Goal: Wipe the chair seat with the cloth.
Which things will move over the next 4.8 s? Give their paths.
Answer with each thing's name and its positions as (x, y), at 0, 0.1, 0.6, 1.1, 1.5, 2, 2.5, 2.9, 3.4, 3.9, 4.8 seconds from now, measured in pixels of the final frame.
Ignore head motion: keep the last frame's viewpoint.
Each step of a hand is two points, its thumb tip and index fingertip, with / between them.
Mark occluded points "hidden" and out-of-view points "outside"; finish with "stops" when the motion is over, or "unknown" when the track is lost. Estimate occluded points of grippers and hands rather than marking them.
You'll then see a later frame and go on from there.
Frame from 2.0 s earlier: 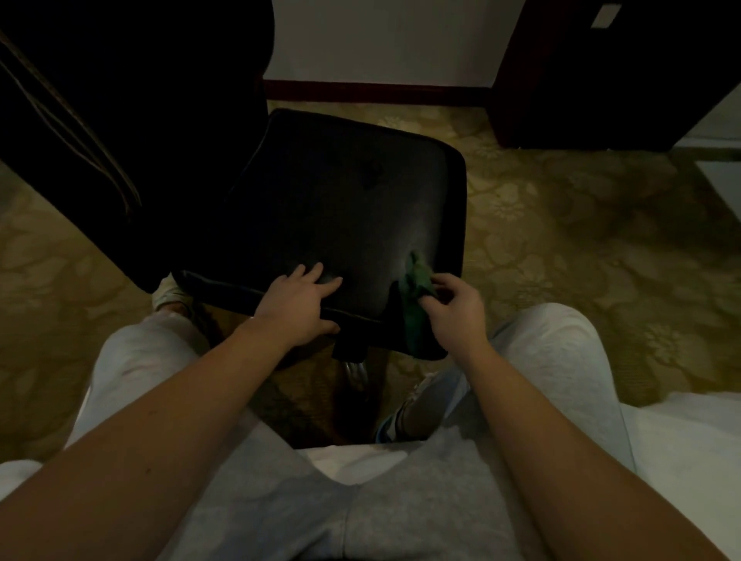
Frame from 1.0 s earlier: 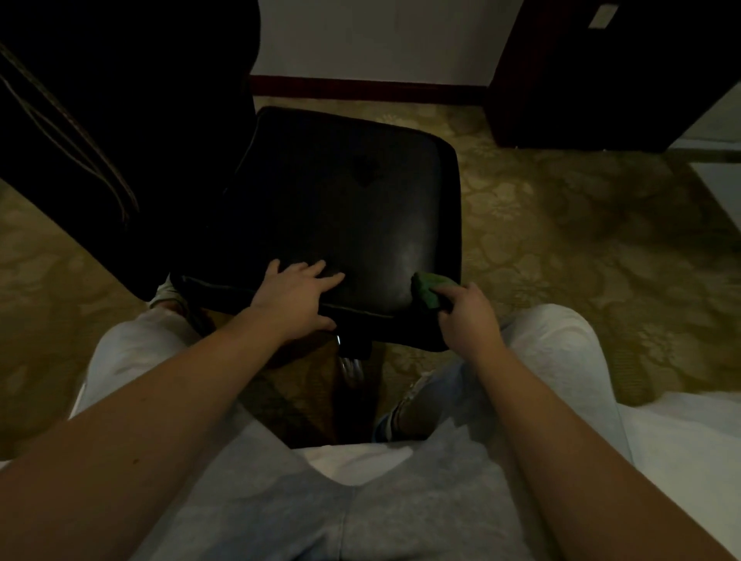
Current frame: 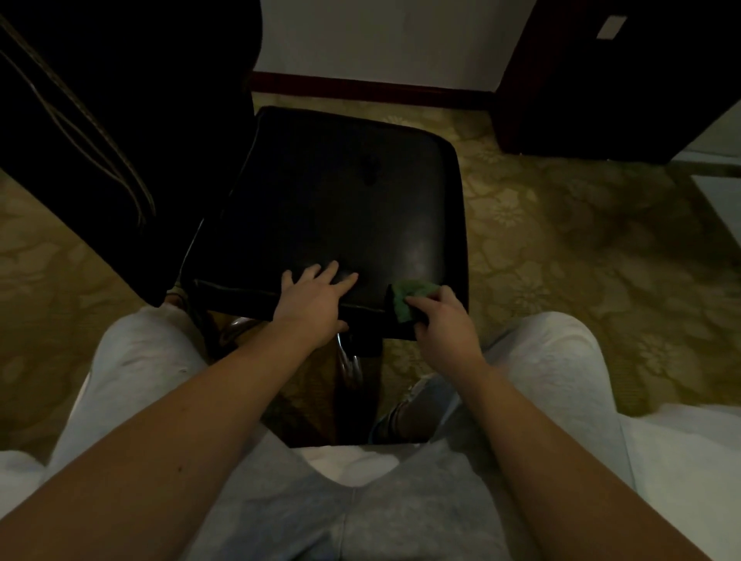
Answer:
green cloth: (411, 297) (405, 296) (439, 289) (399, 296) (420, 291) (446, 284) (407, 295) (442, 285) (415, 289) (403, 291) (415, 287)
left hand: (350, 322)/(357, 267) (353, 321)/(356, 267) (318, 314)/(320, 261) (327, 316)/(322, 262) (340, 319)/(333, 264) (317, 313)/(322, 259) (319, 317)/(318, 259) (317, 320)/(321, 263) (324, 315)/(324, 264) (330, 318)/(326, 263) (332, 316)/(328, 265)
right hand: (420, 321)/(410, 296) (416, 321)/(405, 295) (445, 312)/(437, 289) (418, 314)/(405, 289) (424, 314)/(415, 287) (452, 307)/(448, 280) (413, 318)/(402, 292) (447, 307)/(440, 282) (421, 313)/(415, 285) (407, 317)/(399, 288) (422, 309)/(416, 282)

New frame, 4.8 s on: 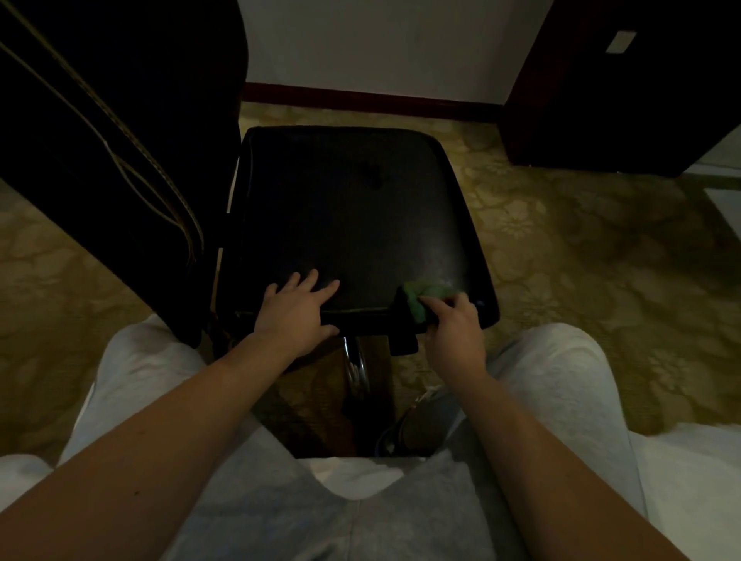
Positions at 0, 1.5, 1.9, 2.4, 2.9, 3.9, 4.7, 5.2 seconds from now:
green cloth: (425, 298) (433, 295) (401, 304) (431, 294) (437, 292) (401, 298) (385, 307) (414, 295)
right hand: (432, 321)/(426, 294) (433, 320)/(431, 293) (406, 330)/(397, 300) (432, 320)/(427, 293) (436, 316)/(435, 289) (404, 322)/(400, 292) (386, 333)/(378, 302) (413, 323)/(407, 293)

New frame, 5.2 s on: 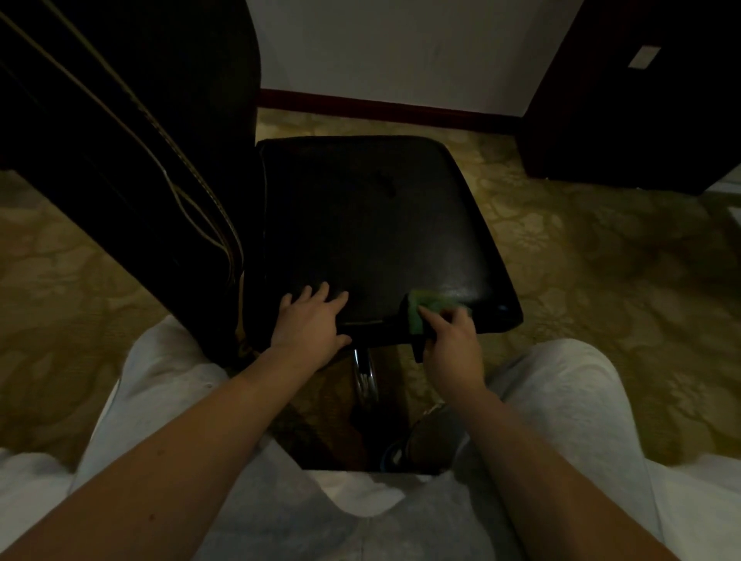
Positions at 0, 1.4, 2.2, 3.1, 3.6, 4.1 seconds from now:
green cloth: (430, 309) (423, 304) (398, 309) (376, 316) (379, 310) (392, 297)
left hand: (351, 335)/(346, 286) (334, 343)/(332, 285) (334, 342)/(332, 285) (323, 340)/(331, 287) (316, 336)/(308, 284) (313, 338)/(307, 285)
right hand: (428, 338)/(423, 307) (423, 332)/(424, 301) (396, 340)/(395, 307) (373, 345)/(372, 310) (375, 339)/(373, 308) (392, 329)/(391, 298)

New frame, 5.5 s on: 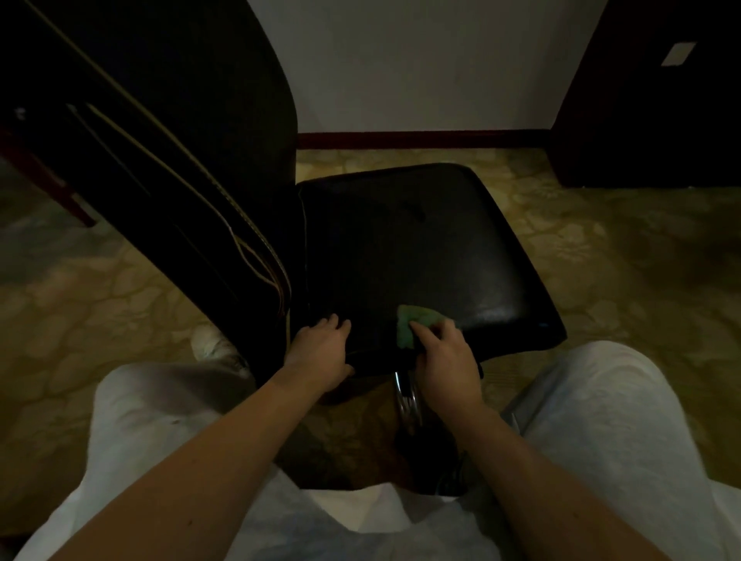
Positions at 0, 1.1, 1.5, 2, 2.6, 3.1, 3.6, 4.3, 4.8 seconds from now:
green cloth: (418, 323) (387, 340) (418, 320) (382, 337) (378, 333) (390, 322) (352, 338) (347, 333) (333, 338)
left hand: (355, 367)/(348, 312) (355, 360)/(345, 310) (349, 363)/(338, 312) (350, 365)/(343, 314) (332, 350)/(325, 321) (294, 344)/(295, 340) (285, 340)/(296, 356) (302, 327)/(311, 326) (297, 316)/(312, 314)
right hand: (420, 352)/(414, 324) (385, 371)/(384, 339) (416, 345)/(417, 314) (383, 360)/(380, 331) (379, 361)/(375, 329) (391, 342)/(388, 319) (355, 359)/(349, 335) (352, 355)/(342, 331) (333, 364)/(325, 339)

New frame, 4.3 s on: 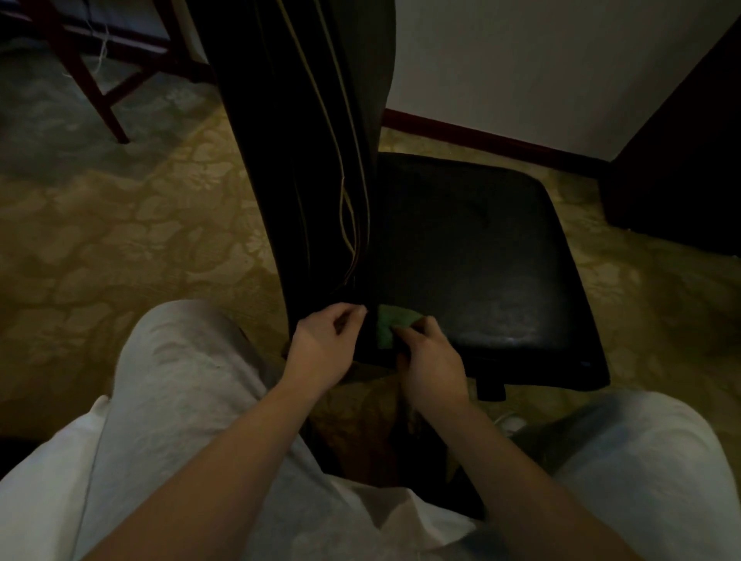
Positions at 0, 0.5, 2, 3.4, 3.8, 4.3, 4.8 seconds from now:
green cloth: (397, 324) (381, 325) (394, 303) (354, 314) (360, 309) (391, 327) (361, 311)
left hand: (358, 306)/(365, 307) (353, 294)/(366, 295) (437, 388)/(425, 356) (343, 342)/(345, 332) (351, 344)/(346, 320) (381, 336)/(384, 298) (335, 328)/(347, 293)
right hand: (399, 347)/(392, 320) (377, 352)/(371, 324) (422, 314)/(392, 308) (349, 357)/(339, 324) (364, 345)/(351, 321) (418, 343)/(420, 296) (426, 340)/(429, 299)

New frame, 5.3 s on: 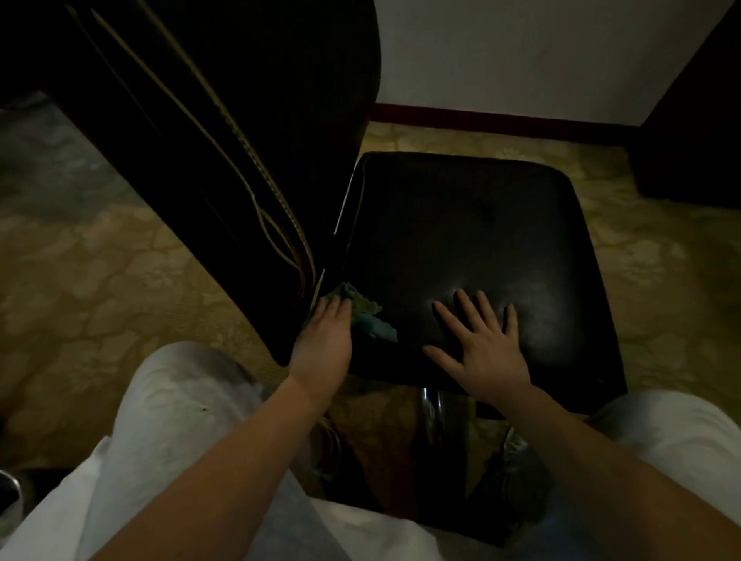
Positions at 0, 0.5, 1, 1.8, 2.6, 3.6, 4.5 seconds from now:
green cloth: (360, 312) (361, 316) (358, 315) (361, 283) (365, 266) (367, 280) (370, 263)
black leather swivel chair: (397, 259) (399, 262) (404, 260) (407, 249) stops
left hand: (336, 321)/(344, 287) (333, 329)/(346, 293) (338, 331)/(344, 292) (349, 298)/(344, 268) (348, 281)/(345, 255) (350, 293)/(352, 267) (355, 275)/(358, 253)
right hand: (428, 344)/(439, 298) (433, 344)/(442, 298) (433, 342)/(440, 296) (418, 329)/(427, 286) (418, 325)/(426, 283) (423, 319)/(428, 281) (423, 317)/(428, 281)

